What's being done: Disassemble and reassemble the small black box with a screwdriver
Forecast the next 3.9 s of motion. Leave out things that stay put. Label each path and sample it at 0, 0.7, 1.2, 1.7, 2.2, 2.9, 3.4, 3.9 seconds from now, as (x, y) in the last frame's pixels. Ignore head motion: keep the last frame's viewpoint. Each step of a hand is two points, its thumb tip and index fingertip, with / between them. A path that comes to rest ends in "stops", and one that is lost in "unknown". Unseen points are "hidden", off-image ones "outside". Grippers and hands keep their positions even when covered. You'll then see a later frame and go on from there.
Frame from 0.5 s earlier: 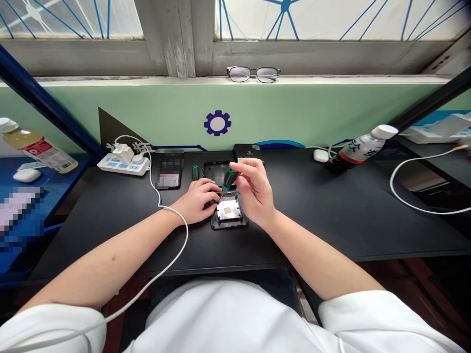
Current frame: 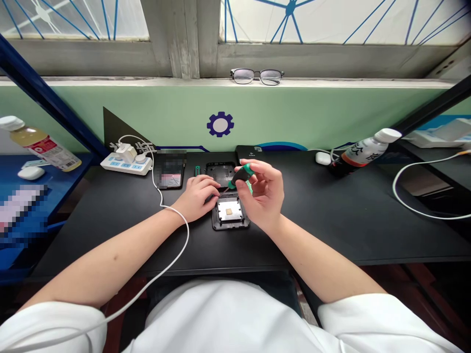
green and black screwdriver: (237, 179) (238, 187) (234, 190) (229, 196) (223, 201) (225, 200) (233, 195) (233, 195)
left hand: (214, 196)/(216, 198) (197, 191)/(207, 180) (216, 217)/(223, 207) (217, 218)/(222, 213) (218, 219)/(223, 211) (218, 218)/(220, 212) (218, 217)/(223, 211) (217, 217)/(225, 210)
right hand: (239, 185)/(249, 170) (235, 189)/(241, 175) (231, 195)/(237, 179) (220, 208)/(229, 190) (231, 198)/(216, 192) (235, 194)/(221, 191) (233, 200)/(229, 184) (225, 205)/(238, 188)

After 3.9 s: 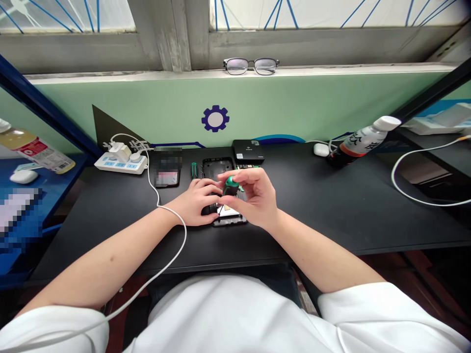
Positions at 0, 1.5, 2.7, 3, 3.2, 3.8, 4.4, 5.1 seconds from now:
green and black screwdriver: (229, 190) (228, 193) (238, 175) (241, 172) (254, 164) (251, 179) (247, 178) (245, 180)
left hand: (215, 213)/(223, 206) (217, 212)/(222, 206) (201, 181)/(203, 182) (201, 179)/(205, 174) (217, 201)/(219, 191) (218, 217)/(218, 204) (221, 222)/(217, 204) (221, 222)/(219, 204)
right hand: (221, 201)/(233, 183) (218, 208)/(231, 184) (239, 179)/(246, 159) (240, 176)/(244, 158) (249, 166)/(251, 145) (247, 181)/(250, 161) (243, 182)/(246, 163) (242, 187)/(244, 168)

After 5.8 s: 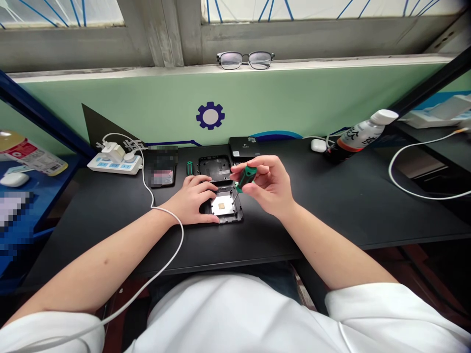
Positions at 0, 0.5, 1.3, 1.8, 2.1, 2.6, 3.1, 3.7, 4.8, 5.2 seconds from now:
green and black screwdriver: (244, 180) (244, 179) (243, 176) (241, 178) (245, 181) (244, 178) (248, 170) (248, 167) (267, 169) (274, 171)
left hand: (218, 221)/(215, 204) (218, 221)/(213, 203) (218, 221)/(214, 204) (219, 221)/(215, 204) (219, 221)/(215, 204) (218, 221)/(215, 204) (217, 213)/(219, 199) (199, 181)/(198, 185) (184, 181)/(196, 175) (198, 184)/(204, 183)
right hand: (244, 188)/(248, 168) (259, 171)/(248, 169) (257, 172)/(250, 163) (255, 175)/(244, 164) (251, 183)/(258, 170) (261, 171)/(247, 164) (250, 172)/(263, 156) (250, 172)/(268, 158) (272, 151)/(272, 143) (268, 164)/(272, 154)

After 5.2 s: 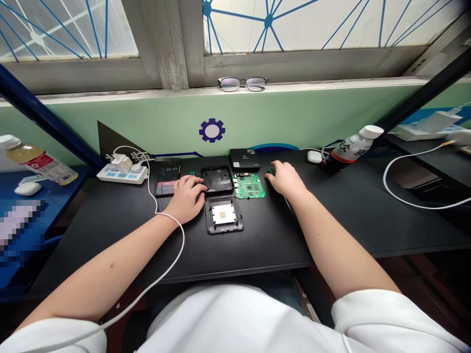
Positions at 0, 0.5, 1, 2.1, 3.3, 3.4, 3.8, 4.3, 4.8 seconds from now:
silver metal plate with thermal pad: (224, 215) (223, 214) (248, 203) (249, 211) stops
green circuit board: (249, 186) (249, 186) (249, 186) (248, 185) (246, 176) (245, 173) (228, 176) (215, 181) (215, 181)
left hand: (201, 193)/(206, 192) (207, 198)/(210, 192) (206, 199)/(210, 193) (204, 192)/(200, 189) (202, 191)/(201, 184) stops
right hand: (267, 174)/(271, 165) (222, 227)/(216, 216) (249, 212)/(244, 205) (249, 199)/(252, 203) (254, 177)/(255, 180) (255, 174)/(255, 176) (241, 181)/(239, 183) (218, 187)/(216, 190) (217, 188)/(218, 187)

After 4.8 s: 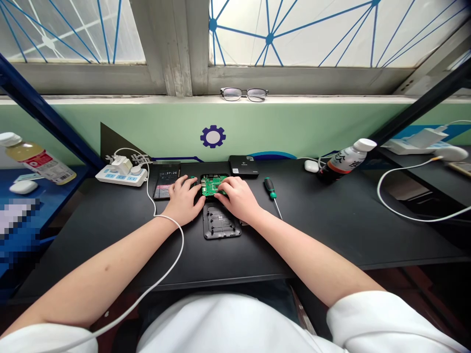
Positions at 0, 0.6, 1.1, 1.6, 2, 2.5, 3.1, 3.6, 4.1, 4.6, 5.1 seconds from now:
silver metal plate with thermal pad: (247, 218) (247, 218) (247, 218) (247, 218) (247, 218) (247, 214) (249, 215) (250, 215) (247, 204) (229, 212) (222, 218)
left hand: (202, 197)/(203, 188) (202, 197)/(202, 189) (202, 196)/(202, 189) (202, 197)/(202, 190) (201, 196)/(201, 190) (213, 229)/(214, 209) (214, 232)/(213, 215) stops
right hand: (216, 194)/(218, 193) (230, 195)/(231, 196) (230, 195)/(231, 196) (230, 196)/(231, 196) (231, 195)/(232, 197) (249, 227)/(249, 211) (250, 226)/(248, 210) (253, 229)/(250, 210) (246, 215)/(237, 199) (231, 220)/(223, 210) (221, 230)/(218, 222)

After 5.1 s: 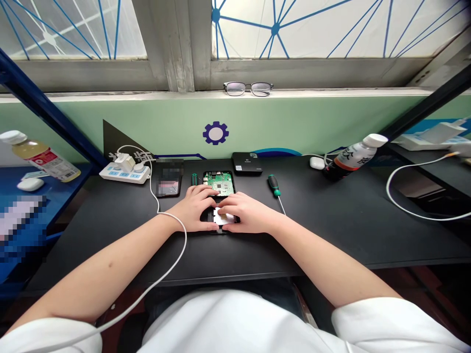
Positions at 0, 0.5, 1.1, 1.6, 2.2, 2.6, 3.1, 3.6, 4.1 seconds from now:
green and black screwdriver: (276, 190) (276, 190) (266, 185) (260, 182) (226, 186) (226, 186) (235, 181) stops
left hand: (217, 229)/(216, 211) (216, 229)/(215, 211) (194, 189)/(197, 186) (198, 194)/(202, 190) (193, 194)/(198, 188) (193, 195)/(200, 188) (200, 191)/(201, 191) stops
right hand: (223, 228)/(220, 220) (225, 226)/(221, 218) (258, 180)/(265, 170) (254, 171)/(257, 172) (229, 193)/(232, 184) (229, 193)/(231, 184) (237, 185)/(239, 177) (240, 183)/(243, 176) (244, 180)/(245, 174)

